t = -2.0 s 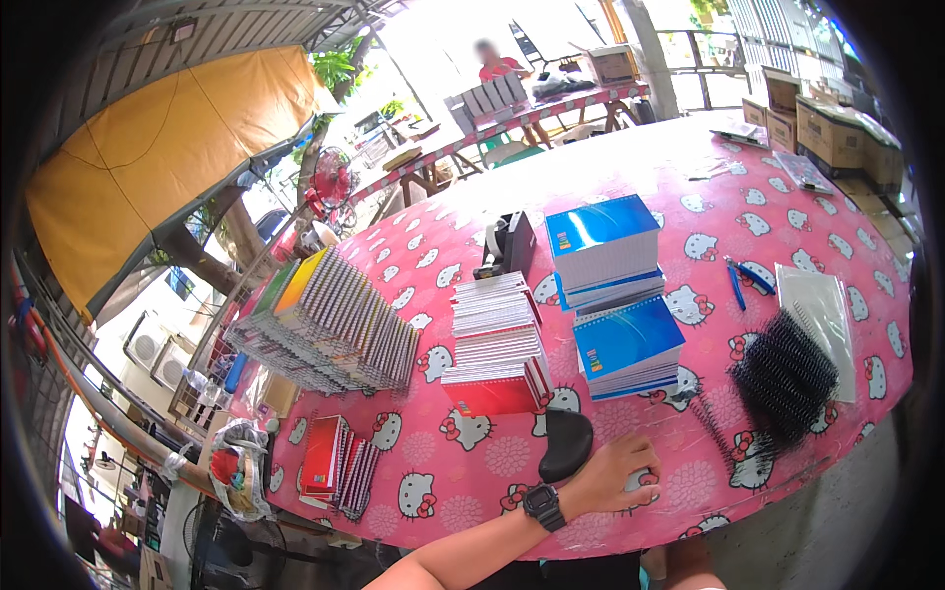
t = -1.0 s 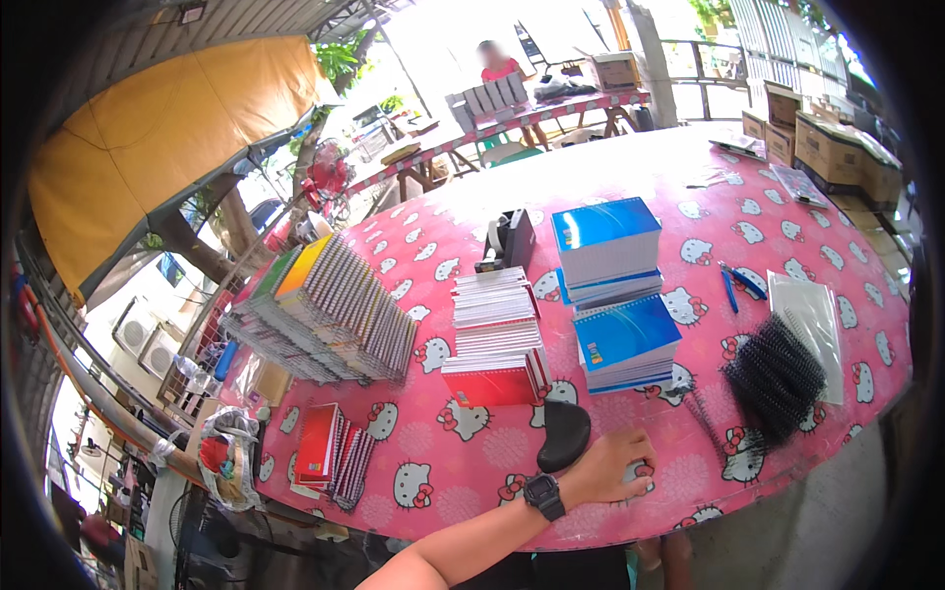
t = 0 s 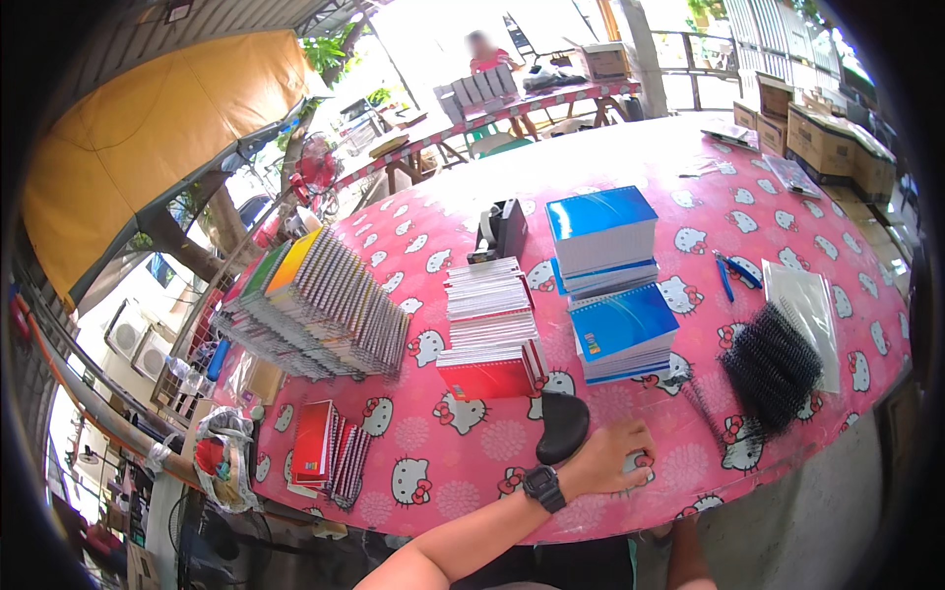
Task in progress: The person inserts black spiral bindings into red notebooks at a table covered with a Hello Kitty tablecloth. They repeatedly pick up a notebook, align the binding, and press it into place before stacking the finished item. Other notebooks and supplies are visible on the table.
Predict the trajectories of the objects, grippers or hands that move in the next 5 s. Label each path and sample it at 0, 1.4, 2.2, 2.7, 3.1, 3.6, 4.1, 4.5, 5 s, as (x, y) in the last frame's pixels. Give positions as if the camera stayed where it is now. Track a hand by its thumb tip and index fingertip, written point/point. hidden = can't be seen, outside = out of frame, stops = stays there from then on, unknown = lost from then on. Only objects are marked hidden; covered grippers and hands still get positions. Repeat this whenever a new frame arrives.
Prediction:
left hand: (642, 471)/(645, 456) (643, 464)/(647, 454) (638, 471)/(640, 462) (643, 464)/(645, 457) (644, 462)/(646, 456) (642, 460)/(645, 455) (651, 456)/(655, 450) (635, 439)/(637, 434) (636, 434)/(637, 428)
right hand: (665, 495)/(674, 491) (667, 498)/(667, 496) (662, 519)/(663, 516) (677, 511)/(673, 512) (660, 519)/(655, 519) (678, 467)/(676, 469) (704, 497)/(697, 494) (632, 557)/(629, 560) (640, 561)/(642, 560)

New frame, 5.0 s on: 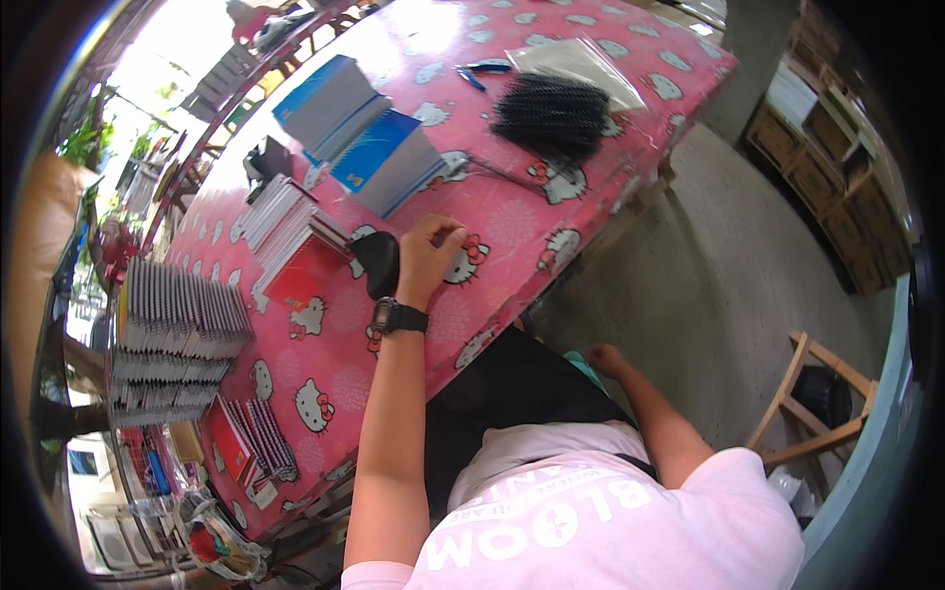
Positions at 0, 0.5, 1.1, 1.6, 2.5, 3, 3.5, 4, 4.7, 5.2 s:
red notebook: (304, 271) (304, 271) (302, 271) (328, 367) (341, 313) (331, 316) (318, 310) (157, 281) (290, 309) (267, 300)
black spiral coil: (502, 173) (502, 173) (502, 173) (502, 173) (502, 173) (507, 143) (405, 154) (174, 74) (313, 245) (285, 236)
left hand: (462, 232)/(460, 227) (352, 314)/(349, 308) (287, 316)/(270, 308) (325, 373)/(304, 365) (357, 317)/(355, 292) (347, 315)/(343, 295) (337, 298)/(330, 292) (155, 292)/(137, 281) (301, 296)/(296, 285) (279, 286)/(275, 276)
right hand: (586, 358)/(587, 356) (529, 235)/(536, 242) (313, 248)/(305, 240) (337, 339)/(340, 340) (498, 168)/(505, 153) (517, 140)/(517, 134) (423, 162)/(419, 153) (244, 40)/(244, 51) (341, 248)/(325, 234) (319, 234)/(302, 228)

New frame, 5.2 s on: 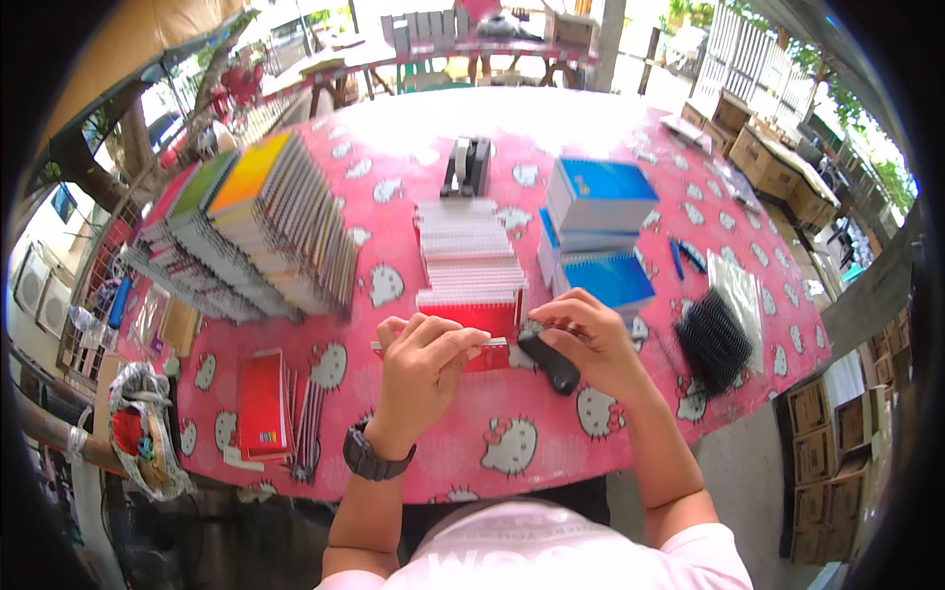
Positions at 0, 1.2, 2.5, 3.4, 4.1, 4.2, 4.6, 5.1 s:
black curved rubber pad: (552, 363) (552, 363) (534, 390) (524, 399) (558, 402) (540, 418) (542, 412) (531, 425)
red notebook: (455, 351) (451, 392) (459, 407) (466, 409) (479, 416) (475, 416) stops
black spiral coil: (546, 333) (523, 394) (544, 435) (549, 441) (561, 459) (561, 452) (555, 437) (537, 440)
left hand: (474, 347)/(482, 338) (488, 399)/(496, 384) (485, 427)/(484, 416) (494, 424)/(489, 409) (515, 431)/(507, 417) (501, 428)/(492, 416) (494, 432)/(494, 414) (497, 435)/(494, 390)
right hand: (548, 337)/(537, 317) (517, 399)/(500, 358) (535, 420)/(532, 371) (548, 411)/(508, 395) (572, 422)/(544, 394) (558, 432)/(531, 410) (544, 433)/(523, 407) (550, 441)/(514, 417)

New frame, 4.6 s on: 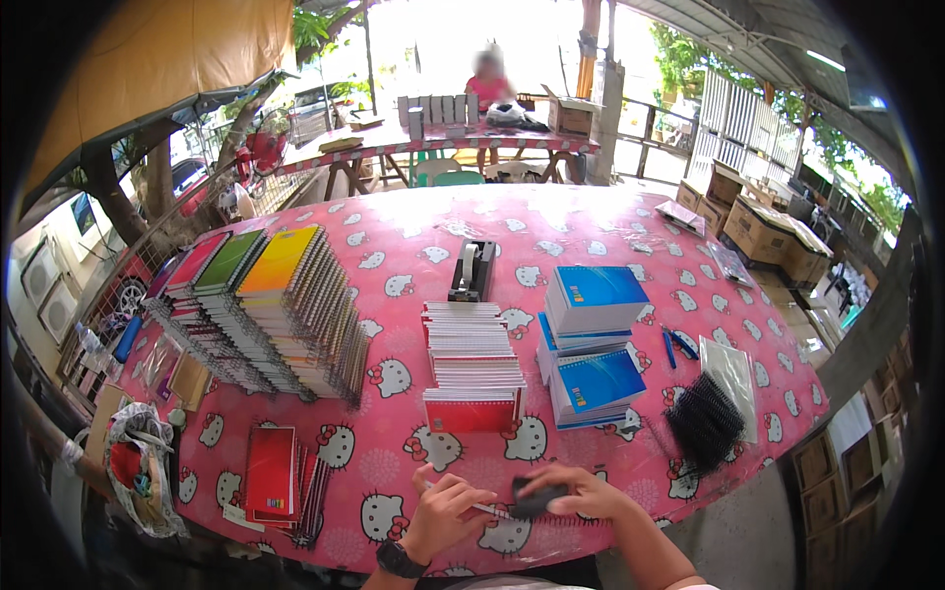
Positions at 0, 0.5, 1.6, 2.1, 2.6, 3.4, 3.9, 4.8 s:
black curved rubber pad: (537, 497) (528, 508) (490, 470) (508, 447) stops
red notebook: (470, 506) (469, 501) (476, 495) (481, 486) (463, 484) (411, 494) (270, 468) (277, 481)
black spiral coil: (549, 519) (533, 522) (497, 499) (487, 486) (468, 462) (414, 464) (254, 465) (261, 474)
left hand: (493, 515)/(493, 498) (495, 517)/(493, 477) (438, 480)/(434, 461) (457, 481)/(461, 461) (463, 466)/(461, 458) (426, 465)/(395, 446) (256, 484)/(234, 470) (238, 499)/(253, 481)
right hand: (539, 515)/(520, 493) (544, 522)/(511, 501) (492, 481)/(482, 468) (478, 503)/(475, 468) (466, 475)/(475, 454) (423, 461)/(428, 455) (296, 417)/(294, 405) (306, 434)/(302, 430)

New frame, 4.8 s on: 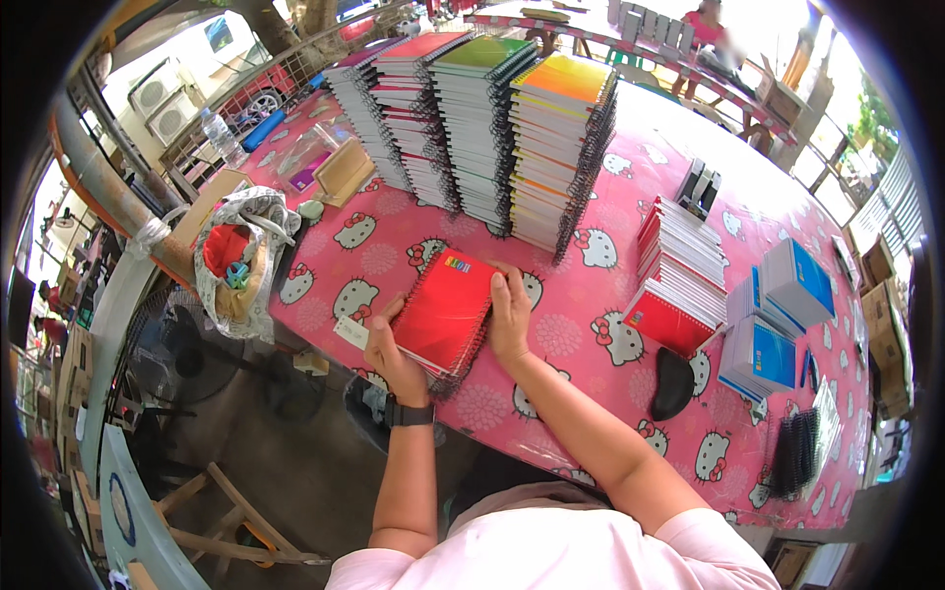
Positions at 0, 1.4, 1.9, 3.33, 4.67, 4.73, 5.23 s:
red notebook: (667, 324) (667, 324) (667, 324) (642, 355) (647, 383) stops
stack of red spiral-bound notebooks: (447, 333) (439, 325) (472, 328) stops
left hand: (374, 316)/(399, 300) (374, 305)/(388, 286) (661, 339)/(678, 323) (653, 376)/(665, 369) (662, 406)/(671, 393) (662, 405)/(672, 393) (669, 417)/(682, 403)
right hand: (497, 269)/(488, 263) (475, 272)/(480, 263) (661, 423)/(664, 404) (682, 375)/(683, 360) (684, 420)/(681, 404) (684, 418)/(683, 397) (683, 416)/(693, 380)

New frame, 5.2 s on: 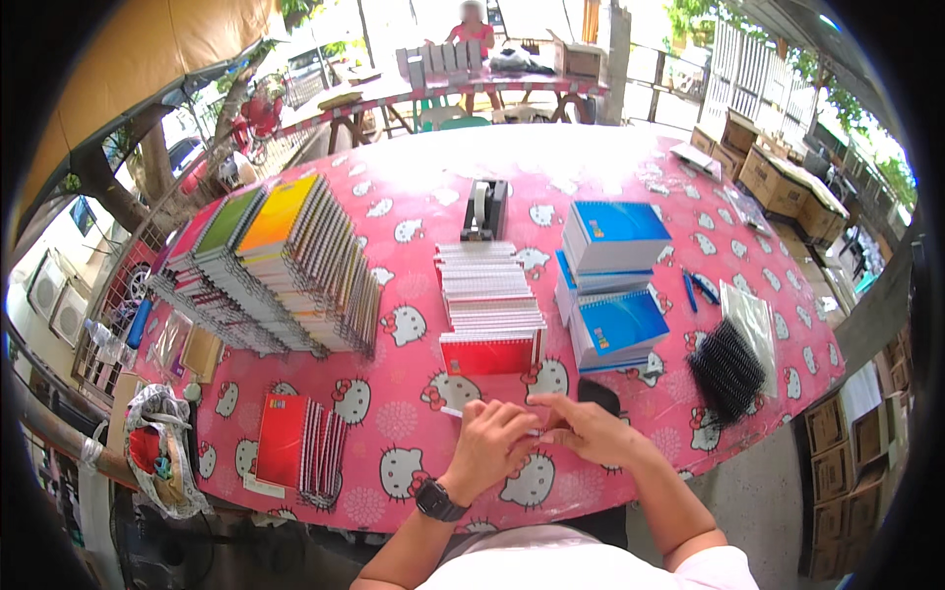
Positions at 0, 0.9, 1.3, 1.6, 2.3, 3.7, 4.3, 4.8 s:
black curved rubber pad: (598, 397) (581, 415) (567, 441) (553, 443) (538, 436) (515, 405) (501, 398) (487, 392)
red notebook: (490, 423) (493, 425) (487, 440) (481, 445) (473, 446) (498, 432) (508, 433) (516, 442)
black spiral coil: (558, 437) (567, 452) (567, 475) (567, 475) (560, 473) (519, 430) (515, 425) (500, 410)
left hand: (532, 440)/(534, 424) (535, 445)/(531, 433) (528, 459)/(518, 449) (522, 462)/(509, 454) (510, 460)/(491, 451) (460, 424)/(454, 400) (464, 425)/(463, 403) (496, 419)/(492, 404)
right hand: (543, 434)/(534, 397) (577, 442)/(577, 401) (583, 449)/(554, 439) (562, 458)/(541, 440) (544, 448)/(529, 435) (518, 412)/(504, 405) (499, 416)/(501, 387) (500, 424)/(501, 398)

